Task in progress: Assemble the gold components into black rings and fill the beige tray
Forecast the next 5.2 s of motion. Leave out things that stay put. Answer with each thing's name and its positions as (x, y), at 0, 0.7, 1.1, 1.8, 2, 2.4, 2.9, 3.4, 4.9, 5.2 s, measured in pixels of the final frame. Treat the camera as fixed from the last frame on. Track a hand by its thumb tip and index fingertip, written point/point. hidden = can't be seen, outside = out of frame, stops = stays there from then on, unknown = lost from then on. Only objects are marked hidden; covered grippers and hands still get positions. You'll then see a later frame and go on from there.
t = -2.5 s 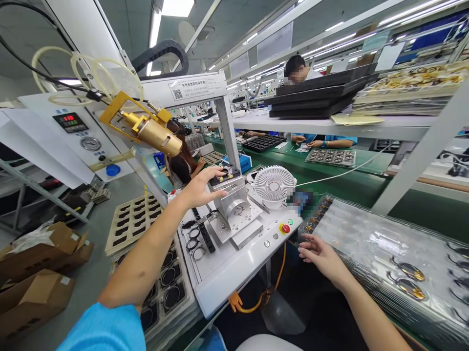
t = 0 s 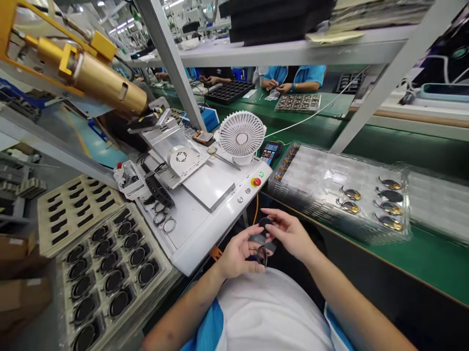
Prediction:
black ring: (262, 256) (241, 253) (241, 258) (258, 264) (255, 264) (248, 250) (243, 249) (244, 252) (231, 242) (234, 240)
black disc with gold flex component: (265, 224) (231, 240) (223, 229) (249, 230) (252, 232) (250, 236) (240, 249) (242, 251) (223, 243) (226, 241)
left hand: (263, 275)/(262, 231) (240, 262)/(243, 231) (248, 273)/(230, 229) (264, 280)/(258, 248) (258, 272)/(260, 250) (254, 266)/(247, 237) (244, 267)/(238, 240) (245, 269)/(239, 241) (240, 253)/(223, 225) (244, 250)/(229, 224)
right hand: (268, 226)/(262, 212) (237, 197)/(243, 199) (236, 197)/(245, 198) (253, 229)/(255, 230) (252, 236)/(254, 232) (253, 234)/(258, 236) (240, 254)/(254, 246) (241, 252)/(251, 242) (230, 228)/(240, 230) (233, 240)/(242, 245)

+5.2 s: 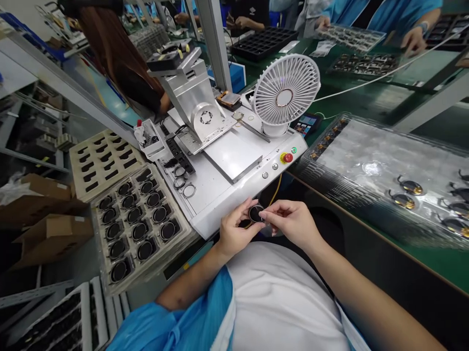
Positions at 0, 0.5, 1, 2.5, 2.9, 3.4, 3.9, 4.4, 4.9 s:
black ring: (170, 55) (170, 55) (170, 55) (170, 55) (170, 55) (170, 55) (170, 55) (178, 54) (274, 100)
black ring: (125, 188) (125, 188) (125, 188) (125, 188) (125, 188) (123, 196) (124, 183) (111, 131) (183, 49)
left hand: (264, 225)/(251, 197) (260, 223)/(253, 198) (260, 223)/(253, 198) (259, 231)/(256, 221) (240, 263)/(246, 259) (128, 194)/(129, 197) (119, 189)/(123, 191) (121, 141)/(123, 153) (198, 63)/(197, 84)
right hand: (258, 213)/(265, 219) (257, 215)/(264, 220) (256, 217)/(264, 219) (417, 266)/(411, 273) (278, 233)/(278, 233) (277, 231)/(280, 235) (284, 208)/(282, 201) (197, 69)/(182, 62) (279, 120)/(276, 108)

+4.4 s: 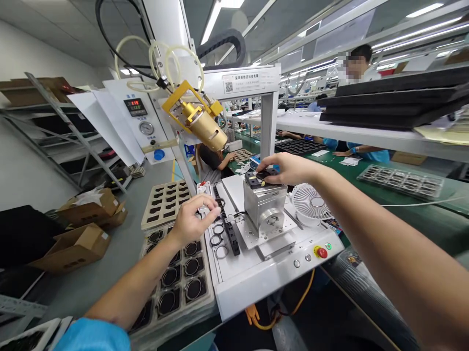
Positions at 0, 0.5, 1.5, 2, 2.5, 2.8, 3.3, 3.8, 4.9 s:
black ring: (261, 175) (316, 216) (313, 298) (321, 325) (314, 333) (325, 348) (309, 340) (297, 328) outside
black ring: (218, 205) (266, 176) (287, 171) stops
black disc with gold flex component: outside outside outside outside outside (442, 332) (315, 307) (297, 295) (321, 303)
left hand: (217, 209)/(213, 215) (270, 180)/(264, 185) (304, 317)/(299, 292) (330, 336)/(321, 311) (326, 350)/(316, 322) outside/(331, 327) outside/(312, 301) (299, 342)/(298, 292) outside/(324, 327)
right hand: (266, 179)/(258, 173) (320, 226)/(316, 214) (317, 308)/(313, 275) (432, 327)/(430, 314) outside (456, 334)/(453, 309) (327, 311)/(315, 309) (293, 234)/(300, 236) (318, 301)/(320, 301)

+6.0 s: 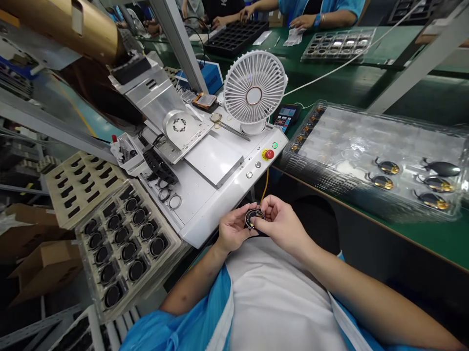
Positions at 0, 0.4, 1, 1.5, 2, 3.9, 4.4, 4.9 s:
black ring: (253, 218) (253, 219) (251, 217) (240, 211) (238, 213) hidden hidden hidden
black ring: (90, 226) (90, 226) (90, 226) (90, 226) (90, 226) (90, 226) (88, 231) (106, 201)
black disc with gold flex component: (253, 218) (255, 218) (253, 215) (239, 211) (233, 216) hidden hidden hidden
left hand: (258, 235)/(248, 206) (257, 233)/(246, 207) (257, 231)/(245, 208) (245, 220)/(236, 200) (247, 225)/(229, 196) (205, 240)/(208, 227) (87, 236)/(96, 238) (94, 217)/(95, 218)
right hand: (251, 220)/(264, 213) (251, 218)/(262, 211) (244, 220)/(257, 214) (233, 213)/(248, 212) (232, 163)/(246, 168) unknown

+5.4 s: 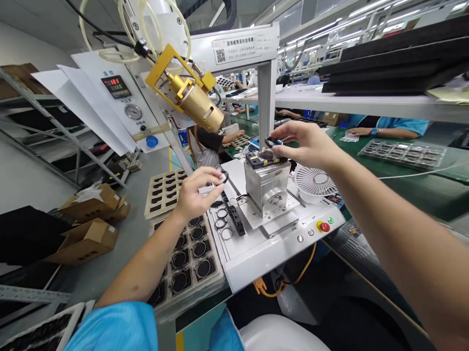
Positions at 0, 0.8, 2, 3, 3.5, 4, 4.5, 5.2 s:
black ring: (272, 142) (348, 233) (333, 295) (340, 322) (314, 304) (298, 291) (310, 312) (311, 310)
black ring: (223, 177) (259, 160) (242, 140) stops
black disc with gold flex component: outside outside outside (355, 281) (324, 279) (305, 271) (303, 262) (323, 272)
left hand: (223, 186)/(221, 189) (274, 181)/(269, 157) (330, 300)/(328, 276) outside/(340, 287) (310, 320)/(317, 271) (297, 303)/(301, 264) (321, 343)/(306, 267) (320, 342)/(328, 296)
right hand: (270, 151)/(269, 141) (339, 239)/(340, 225) (336, 313)/(340, 275) (363, 282)/(361, 264) (332, 279)/(319, 277) (295, 212)/(302, 214) (304, 264)/(299, 254) (318, 275)/(318, 273)

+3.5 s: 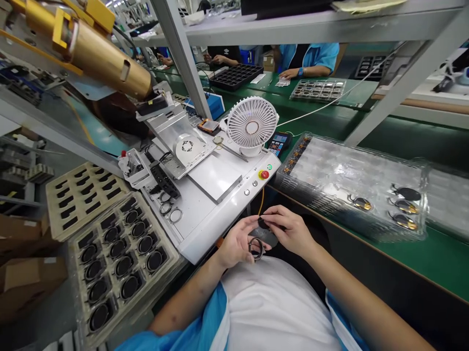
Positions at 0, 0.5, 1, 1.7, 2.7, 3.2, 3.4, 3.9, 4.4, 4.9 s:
black ring: (256, 248) (244, 243) (257, 252) (258, 249) (248, 236) (247, 234) (247, 235) (232, 225) (236, 226) (242, 226)
black disc with gold flex component: (263, 223) (248, 223) (248, 215) (263, 217) (248, 236) (247, 234) (247, 235) (232, 225) (236, 226) (242, 226)
left hand: (252, 264)/(259, 218) (241, 255)/(247, 218) (267, 269)/(251, 218) (267, 267)/(268, 234) (252, 253)/(242, 224) (252, 251)/(241, 224) (254, 251)/(241, 225) (236, 234)/(226, 217) (247, 238)/(227, 210) (251, 236)/(237, 212)
right hand: (269, 220)/(260, 222) (236, 172)/(241, 173) (247, 218)/(245, 209) (256, 223)/(260, 219) (246, 237)/(256, 228) (242, 233)/(256, 226) (239, 238)/(254, 236) (228, 220)/(237, 217) (236, 201)/(246, 203) (241, 224)/(250, 229)

